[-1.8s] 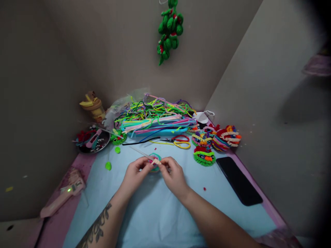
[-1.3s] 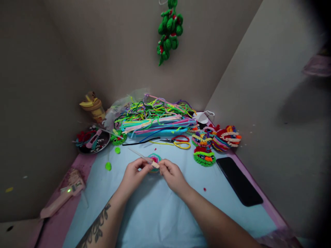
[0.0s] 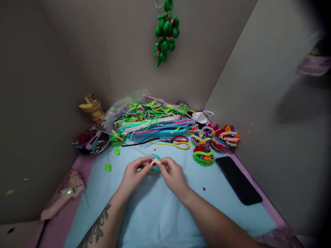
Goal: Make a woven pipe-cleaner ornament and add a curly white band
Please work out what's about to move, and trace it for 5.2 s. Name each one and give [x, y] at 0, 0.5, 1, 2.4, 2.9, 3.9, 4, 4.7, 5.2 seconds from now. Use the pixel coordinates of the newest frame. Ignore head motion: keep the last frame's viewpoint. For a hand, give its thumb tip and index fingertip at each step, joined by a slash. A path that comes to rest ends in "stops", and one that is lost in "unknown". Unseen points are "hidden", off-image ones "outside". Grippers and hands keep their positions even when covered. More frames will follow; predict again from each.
translucent glue stick: [145, 155] [146, 158] [145, 162] [148, 163] [148, 165] [147, 160] stops
coiled cream pipe cleaner: [156, 162] [156, 166] [156, 171] [156, 170] [156, 172] [155, 165] [156, 166] [154, 168] [155, 168]
left hand: [153, 165]/[152, 160] [151, 165]/[153, 163] [152, 167]/[152, 169] [152, 168]/[153, 171] [152, 168]/[153, 171] [153, 165]/[153, 164] [153, 165]/[154, 164] [152, 165]/[153, 166] [152, 166]/[153, 167]
right hand: [159, 163]/[159, 165] [158, 163]/[158, 171] [157, 169]/[156, 177] [158, 168]/[157, 179] [157, 170]/[155, 183] [159, 164]/[160, 172] [159, 165]/[159, 173] [157, 168]/[156, 169] [155, 173]/[155, 172]

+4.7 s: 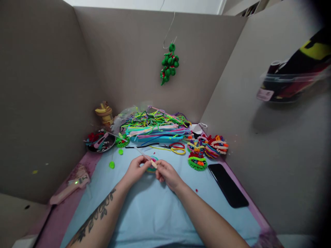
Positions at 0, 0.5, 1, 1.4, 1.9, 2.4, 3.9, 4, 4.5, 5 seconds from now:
translucent glue stick: [148, 159] [148, 159] [147, 159] [148, 157] [146, 158] [142, 154] [150, 161] [149, 161] [146, 156] [149, 161]
left hand: [153, 162]/[153, 163] [153, 162]/[153, 163] [152, 162]/[153, 164] [152, 163]/[153, 163] [152, 163]/[152, 163] [147, 157]/[146, 158] [154, 165]/[155, 166] [154, 164]/[153, 165] [152, 161]/[153, 161] [154, 164]/[154, 166]
right hand: [156, 164]/[155, 167] [154, 168]/[154, 169] [154, 167]/[156, 168] [156, 165]/[157, 171] [156, 164]/[153, 168] [161, 164]/[157, 159] [157, 164]/[157, 173] [158, 164]/[156, 170] [157, 162]/[158, 166] [158, 165]/[157, 174]

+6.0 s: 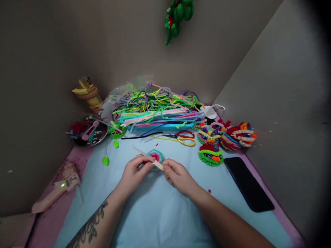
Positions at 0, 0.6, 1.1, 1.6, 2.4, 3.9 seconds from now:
right hand: [162, 164]/[164, 173] [159, 171]/[160, 169] [164, 166]/[163, 171] [161, 169]/[161, 181] [158, 172]/[158, 169] [159, 170]/[160, 177]

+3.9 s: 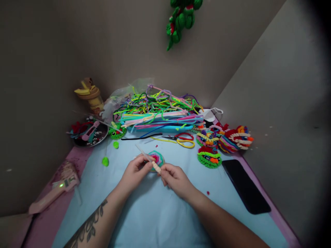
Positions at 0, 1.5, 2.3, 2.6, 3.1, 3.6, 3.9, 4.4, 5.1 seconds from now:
translucent glue stick: [148, 158] [147, 161] [82, 144] [94, 150] [93, 144] [92, 137] [120, 116] [161, 133] [155, 139]
coiled cream pipe cleaner: [157, 167] [155, 167] [93, 133] [107, 137] [104, 137] [100, 136] [127, 130] [130, 123] [134, 114]
long cream pipe cleaner: hidden hidden hidden [140, 120] [125, 119] [125, 153] [153, 120] [180, 144] [198, 104]
left hand: [154, 163]/[155, 162] [151, 166]/[153, 162] [99, 131]/[100, 127] [107, 138]/[110, 136] unknown
right hand: [159, 170]/[160, 178] [157, 169]/[157, 174] [135, 146]/[134, 151] [120, 131]/[119, 131] [74, 142]/[78, 143] outside/[17, 221] [184, 119]/[174, 118] [182, 112]/[178, 116] [195, 109]/[192, 102]

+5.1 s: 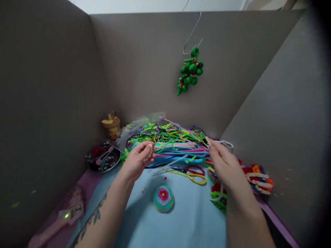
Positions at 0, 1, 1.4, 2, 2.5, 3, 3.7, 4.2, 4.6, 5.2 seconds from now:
coiled cream pipe cleaner: [151, 146] [171, 164] [169, 161] [166, 155] [166, 156] [169, 157] [167, 159] [167, 159] [152, 146] [146, 149]
long cream pipe cleaner: [208, 142] [178, 159] [178, 157] [169, 159] [168, 162] hidden hidden hidden hidden hidden
left hand: [153, 146]/[153, 145] [175, 166]/[176, 162] [171, 161]/[170, 161] [168, 158]/[165, 156] [167, 156]/[164, 155] [171, 158]/[167, 156] [168, 159]/[161, 152] [168, 158]/[164, 154] [154, 147]/[151, 141] [149, 148]/[150, 146]
right hand: [205, 146]/[202, 138] [176, 161]/[174, 168] [176, 161]/[171, 164] [170, 163]/[166, 168] [169, 164]/[169, 174] [171, 160]/[172, 164] [171, 163]/[165, 154] [170, 164]/[167, 152] [175, 168]/[168, 169] [170, 175]/[168, 175]

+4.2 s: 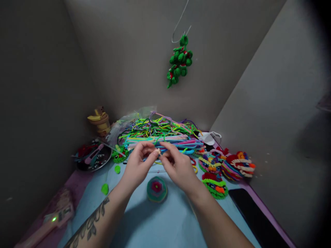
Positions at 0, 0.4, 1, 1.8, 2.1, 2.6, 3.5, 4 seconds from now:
translucent glue stick: [160, 172] [160, 172] [158, 165] [156, 150] [153, 149] [172, 136] [150, 153] [149, 153]
coiled cream pipe cleaner: [158, 152] [142, 140] [136, 143] [143, 150] [134, 149] [116, 145] [145, 161] [144, 160]
long cream pipe cleaner: hidden hidden hidden hidden hidden [151, 173] [158, 156] [158, 155]
left hand: [158, 151]/[154, 147] [144, 141]/[141, 135] [139, 142]/[141, 141] [153, 149]/[150, 143] [167, 161]/[168, 162] [130, 141]/[130, 145] [158, 158]/[158, 162] [157, 158]/[158, 162]
right hand: [161, 156]/[158, 145] [167, 160]/[160, 162] [163, 167]/[161, 168] [161, 157]/[158, 158] [162, 159]/[157, 157] [175, 145]/[173, 144] [161, 157]/[156, 154] [160, 156]/[156, 155]

